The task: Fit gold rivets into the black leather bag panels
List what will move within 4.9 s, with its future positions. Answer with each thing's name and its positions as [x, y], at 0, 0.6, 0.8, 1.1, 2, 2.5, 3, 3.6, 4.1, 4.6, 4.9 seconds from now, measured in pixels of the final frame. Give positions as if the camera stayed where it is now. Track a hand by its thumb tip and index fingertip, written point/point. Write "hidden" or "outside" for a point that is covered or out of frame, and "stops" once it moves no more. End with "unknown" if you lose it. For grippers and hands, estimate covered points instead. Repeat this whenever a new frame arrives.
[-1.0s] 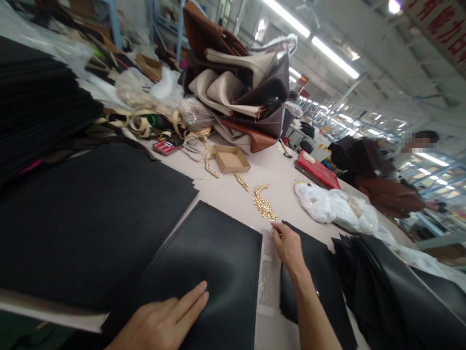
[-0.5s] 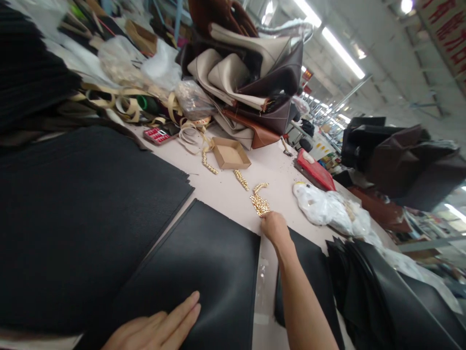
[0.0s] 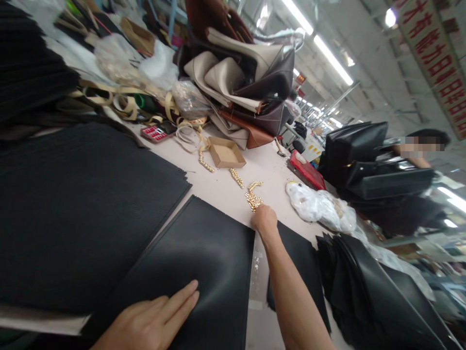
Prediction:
black leather panel: [198, 277] [211, 269] [211, 269] [212, 268] [198, 272] [221, 264] [305, 276] stops
black leather panel: [80, 212] [80, 212] [80, 212] [80, 212] [80, 212] [80, 212] [80, 212] [80, 212] [82, 223] [72, 254] [71, 253]
gold rivet: hidden [218, 282] [213, 288] [213, 287] [200, 288] [218, 279] hidden hidden hidden hidden hidden
handful of gold fasteners: hidden hidden hidden hidden hidden hidden [147, 344] [112, 320] hidden hidden hidden
left hand: outside/[198, 297] outside/[192, 314] outside/[191, 313] outside/[191, 313] [161, 348]/[194, 312] outside/[197, 322] [163, 325]/[188, 288] [106, 330]/[149, 268] outside outside outside/[5, 312]
right hand: [253, 212]/[259, 209] [203, 292]/[202, 293] [199, 295]/[195, 297] [198, 292]/[195, 298] [212, 275]/[215, 267] [266, 275]/[264, 264] unknown

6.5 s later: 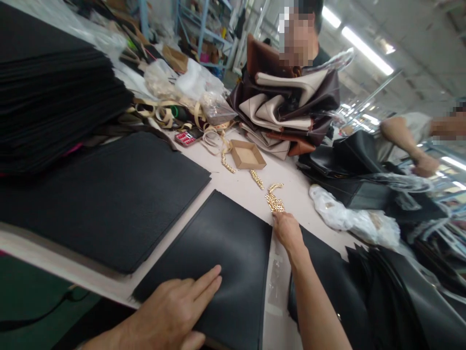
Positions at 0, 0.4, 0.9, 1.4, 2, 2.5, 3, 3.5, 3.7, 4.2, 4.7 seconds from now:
black leather panel: [218, 267] [218, 267] [218, 267] [215, 262] [213, 257] [215, 252] [249, 273] [301, 287] stops
gold rivet: hidden hidden [271, 220] [218, 279] [221, 277] [219, 272] [240, 278] hidden hidden hidden hidden
handful of gold fasteners: hidden hidden hidden hidden hidden hidden hidden [183, 309] [168, 304] [165, 291] [163, 280]
left hand: [182, 326]/[221, 282] [183, 320]/[223, 282] [204, 336]/[218, 289] [205, 339]/[214, 294] [207, 337]/[212, 301] [197, 311]/[216, 298] [208, 327]/[225, 298] [186, 318]/[209, 268] [165, 315]/[194, 261] [153, 301]/[172, 271] [167, 286]/[189, 250]
right hand: [277, 219]/[272, 217] [272, 214]/[276, 211] [267, 219]/[267, 221] [221, 277]/[220, 279] [222, 274]/[224, 279] [226, 268]/[230, 263] [284, 273]/[285, 258] [291, 308]/[291, 288] [188, 319]/[187, 296] [155, 297]/[159, 288] [175, 287]/[168, 276]

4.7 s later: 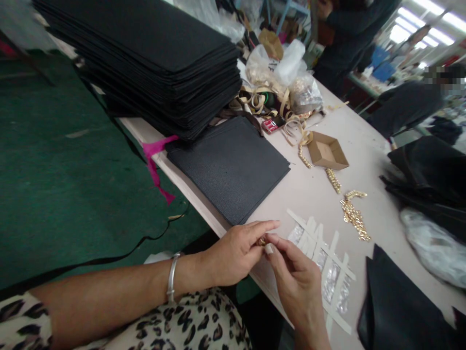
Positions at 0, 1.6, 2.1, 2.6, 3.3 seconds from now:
black leather panel: [233, 167] [233, 167] [233, 167] [233, 167] [228, 191]
left hand: [265, 247]/[282, 226] [256, 257]/[279, 260] [239, 244]/[258, 244] [213, 208]/[218, 211] [195, 194]/[197, 188]
right hand: [272, 252]/[266, 240] [266, 259]/[260, 241] unknown

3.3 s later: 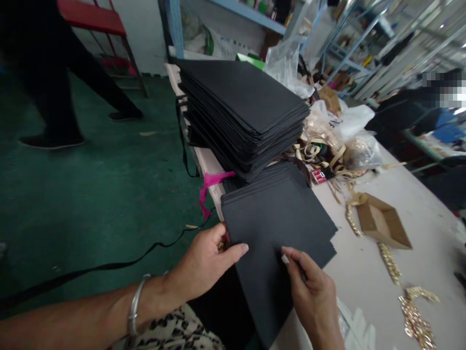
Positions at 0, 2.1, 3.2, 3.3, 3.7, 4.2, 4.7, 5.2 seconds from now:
black leather panel: [277, 248] [339, 348] outside outside outside [339, 347] [339, 338] [341, 332]
left hand: [247, 246]/[247, 234] outside outside outside outside outside outside outside
right hand: [288, 259]/[282, 252] outside [417, 330]/[405, 321] [418, 329]/[409, 323] outside/[377, 347] outside outside outside

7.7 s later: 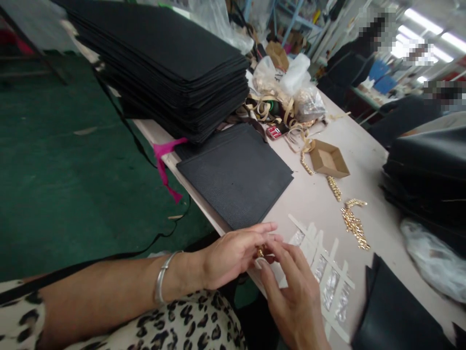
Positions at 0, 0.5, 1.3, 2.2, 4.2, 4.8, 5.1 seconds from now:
black leather panel: [237, 177] [237, 177] [237, 177] [240, 185] [295, 252] [292, 239] [292, 239]
left hand: [269, 237]/[278, 229] [249, 267]/[267, 218] [204, 236]/[236, 199] [190, 198]/[194, 196] [260, 272]/[296, 257] unknown
right hand: [267, 262]/[265, 242] [259, 259]/[242, 250] [204, 236]/[208, 234] [245, 176]/[246, 174] unknown

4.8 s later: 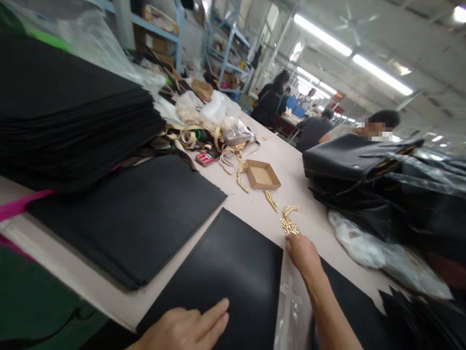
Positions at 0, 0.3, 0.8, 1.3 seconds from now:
gold rivet: hidden hidden [263, 277] [227, 314]
right hand: [291, 241]/[286, 241] [291, 237]/[286, 237] [263, 275]/[262, 272] [230, 309]/[228, 312]

